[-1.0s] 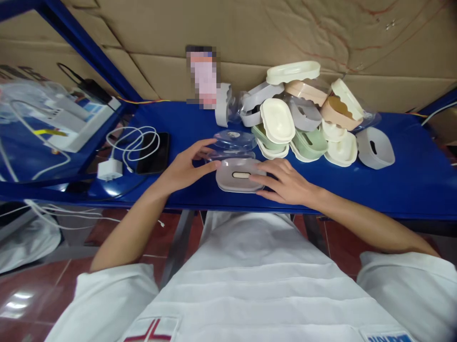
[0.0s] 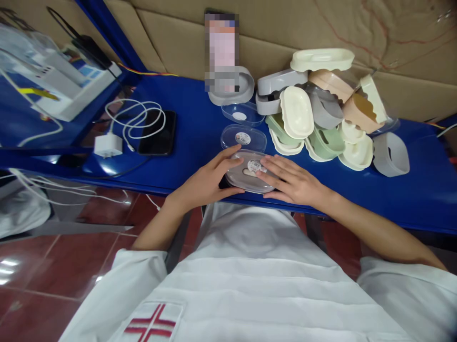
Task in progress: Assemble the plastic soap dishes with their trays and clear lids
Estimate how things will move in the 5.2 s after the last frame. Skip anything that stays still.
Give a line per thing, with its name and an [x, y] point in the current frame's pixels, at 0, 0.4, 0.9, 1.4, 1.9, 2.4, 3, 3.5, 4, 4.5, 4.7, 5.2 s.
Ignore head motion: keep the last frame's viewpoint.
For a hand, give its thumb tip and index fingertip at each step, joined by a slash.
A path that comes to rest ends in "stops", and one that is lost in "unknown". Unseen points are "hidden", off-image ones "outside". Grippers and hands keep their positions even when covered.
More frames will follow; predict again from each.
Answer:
gray soap dish: [250, 175] [250, 175] [250, 172] [305, 138] [435, 145] [443, 150] stops
clear lid: [251, 168] [251, 168] [251, 166] [311, 131] [438, 140] [447, 145] stops
green soap dish: [283, 135] [283, 135] [283, 135] [283, 135] [283, 135] [283, 135] [287, 133] [258, 150] [268, 143] [269, 148] [270, 149] [254, 173]
clear lid: [243, 139] [243, 139] [243, 139] [243, 139] [243, 139] [243, 150] [249, 163] [247, 169] [240, 159] [213, 144] stops
cream tray: [287, 148] [287, 148] [287, 148] [287, 148] [287, 148] [287, 148] [287, 148] [287, 148] [274, 163] [262, 176] [264, 178] [256, 190]
left hand: [244, 192]/[247, 160] [243, 192]/[247, 159] [240, 188]/[251, 163] [242, 189]/[243, 148] [242, 180]/[245, 151] [238, 175]/[241, 152] [235, 175]/[244, 159] [237, 179]/[242, 151] [233, 171]/[235, 151] [237, 180]/[248, 175] [243, 187]/[254, 183] [246, 195]/[246, 183]
right hand: [266, 197]/[252, 175] [265, 194]/[255, 174] [266, 190]/[255, 174] [314, 172]/[334, 133] [430, 134]/[450, 141] [344, 136]/[341, 138] [292, 145]/[295, 137] [277, 169]/[273, 161] [274, 169]/[273, 151] [290, 167]/[285, 162] [286, 171]/[285, 161] [273, 188]/[264, 178]

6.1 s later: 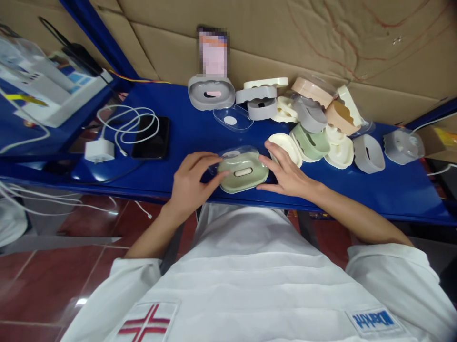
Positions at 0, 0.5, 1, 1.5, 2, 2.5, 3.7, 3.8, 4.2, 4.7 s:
green soap dish: [243, 174] [245, 171] [257, 164] [413, 189] [407, 187] stops
clear lid: [237, 160] [244, 164] [257, 159] [418, 184] [413, 183] stops
green soap dish: [311, 142] [311, 142] [311, 142] [311, 142] [311, 142] [308, 142] [246, 172] [246, 172] [241, 174] [240, 171]
cream tray: [286, 149] [286, 149] [286, 149] [286, 149] [285, 153] [252, 171] [247, 189] [247, 189] [249, 191] [246, 187]
cream tray: [302, 155] [302, 155] [302, 155] [302, 155] [302, 155] [302, 155] [302, 155] [302, 155] [281, 147] [288, 146]
left hand: [227, 173]/[224, 161] [237, 188]/[243, 177] [238, 190]/[243, 167] [239, 189]/[244, 176] [239, 189]/[244, 173] [233, 187]/[244, 179] [235, 186]/[241, 175] [234, 186]/[241, 175] [232, 188]/[236, 179] [233, 185]/[238, 178]
right hand: [258, 188]/[251, 159] [259, 185]/[248, 166] [272, 181]/[263, 156] [384, 191]/[434, 184] [301, 173]/[302, 155] [306, 150]/[310, 139] [255, 196]/[248, 185] [256, 196]/[247, 186] [269, 163]/[261, 148] [259, 191]/[246, 179]

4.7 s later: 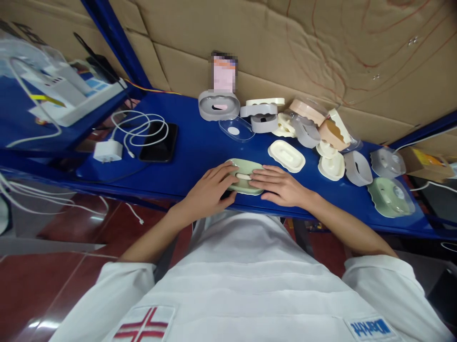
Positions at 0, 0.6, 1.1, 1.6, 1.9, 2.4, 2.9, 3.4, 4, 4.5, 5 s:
green soap dish: [245, 176] [244, 177] [246, 176] [239, 173] [239, 171] [237, 168] [235, 170] [220, 166] [194, 134] stops
clear lid: [237, 129] [243, 138] [250, 150] [254, 150] [239, 163] [236, 161] [235, 162] [218, 159] [192, 127] [191, 123] [191, 123]
gray soap dish: [219, 105] [219, 105] [219, 105] [219, 105] [219, 105] [219, 105] [219, 105] [211, 105] [251, 158] [234, 173] [227, 152]
cream tray: [286, 156] [286, 156] [286, 156] [286, 156] [286, 156] [286, 156] [286, 156] [286, 156] [286, 156] [286, 156] [253, 167]
left hand: [234, 190]/[239, 184] [231, 192]/[237, 185] [233, 191]/[238, 184] [229, 188]/[233, 174] [230, 184]/[232, 157] [227, 180]/[232, 161] [227, 180]/[231, 161] [212, 178]/[216, 160] [211, 149]/[199, 130] [235, 194]/[230, 173] [217, 170]/[223, 161]
right hand: [258, 197]/[247, 185] [256, 144]/[253, 137] [262, 164]/[258, 152] [261, 165]/[258, 149] [255, 184]/[243, 165] [250, 184]/[236, 169] [249, 183]/[236, 167] [225, 128]/[222, 107] [253, 170]/[252, 161] [255, 190]/[247, 171] [259, 178]/[257, 173]

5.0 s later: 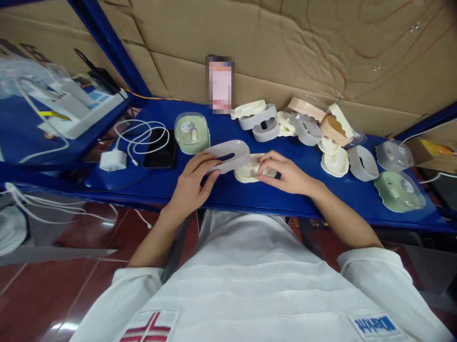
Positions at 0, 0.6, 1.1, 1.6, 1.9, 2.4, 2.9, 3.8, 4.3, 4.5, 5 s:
gray soap dish: [226, 157] [240, 170] [239, 173] [239, 172] [241, 173] [240, 174] [239, 175] [224, 176] [190, 171] stops
cream tray: [253, 169] [246, 179] [240, 187] [241, 186] [243, 188] [242, 187] hidden hidden hidden hidden hidden
clear lid: hidden [307, 104] [307, 104] [304, 104] [303, 108] [258, 152] [239, 168] [223, 170] [189, 165] stops
gray soap dish: [266, 129] [266, 129] [266, 129] [266, 129] [266, 129] [266, 129] [266, 129] [266, 129] [258, 144] [251, 164] [255, 179]
left hand: [218, 174]/[224, 164] [234, 186]/[238, 179] [236, 188]/[233, 183] [236, 188]/[233, 182] [236, 189]/[236, 183] [236, 189]/[231, 157] [237, 190]/[235, 157] [221, 191]/[213, 164] [206, 190]/[209, 163] [234, 190]/[248, 170] [246, 198]/[254, 189]
right hand: [260, 179]/[258, 174] [256, 176]/[245, 165] [294, 132]/[297, 115] [304, 112]/[310, 97] [301, 118]/[311, 99] [270, 159]/[268, 140] [251, 190]/[241, 165] [256, 176]/[245, 156] [259, 160]/[252, 156] [267, 172]/[259, 173] [251, 126]/[252, 130]

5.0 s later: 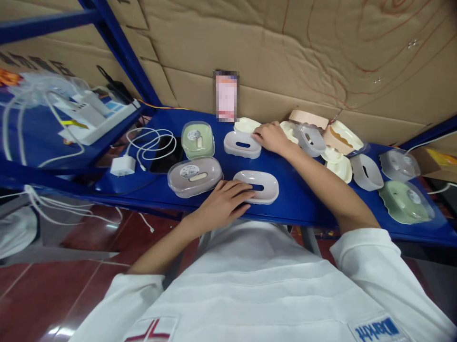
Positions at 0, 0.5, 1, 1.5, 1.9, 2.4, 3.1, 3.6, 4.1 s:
gray soap dish: [256, 187] [256, 186] [259, 184] [276, 181] [269, 183] [264, 187] [263, 185] stops
cream tray: [247, 125] [248, 131] [277, 164] [279, 197] [272, 198] [269, 202] [266, 200] [265, 198] [264, 196]
clear lid: [311, 136] [311, 136] [311, 136] [311, 136] [311, 136] [305, 134] [285, 167] [260, 177] [262, 176]
gray soap dish: [311, 142] [311, 142] [311, 142] [311, 142] [311, 142] [304, 144] [303, 196] stops
left hand: [248, 205]/[256, 196] [247, 203]/[256, 194] [246, 202]/[257, 193] [261, 193]/[271, 188] [256, 199]/[264, 193] [254, 202]/[257, 198] [254, 200]/[256, 196] [252, 197]/[256, 179] [251, 196]/[257, 182]
right hand: [254, 134]/[255, 138] [257, 142]/[256, 145] [288, 187]/[283, 184] [287, 206]/[284, 186] [284, 205]/[274, 194] [302, 137]/[305, 126] [284, 169]/[281, 162] [268, 197]/[258, 182] [307, 216]/[300, 203]

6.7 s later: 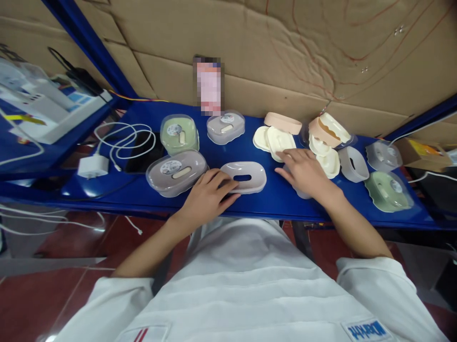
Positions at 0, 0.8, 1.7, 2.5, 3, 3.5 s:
cream tray: [281, 143] [251, 190] [250, 192] stops
clear lid: hidden [346, 141] [346, 141] [349, 138] [346, 139] [265, 158]
left hand: [236, 193]/[238, 185] [236, 189]/[238, 181] [237, 191]/[244, 185] [236, 192]/[245, 185] [237, 193]/[245, 186] [237, 192]/[243, 171]
right hand: [276, 170]/[275, 156] [278, 184]/[269, 179] [264, 196]/[253, 185] [347, 140]/[357, 132] [358, 136]/[361, 124] [288, 169]/[273, 161]

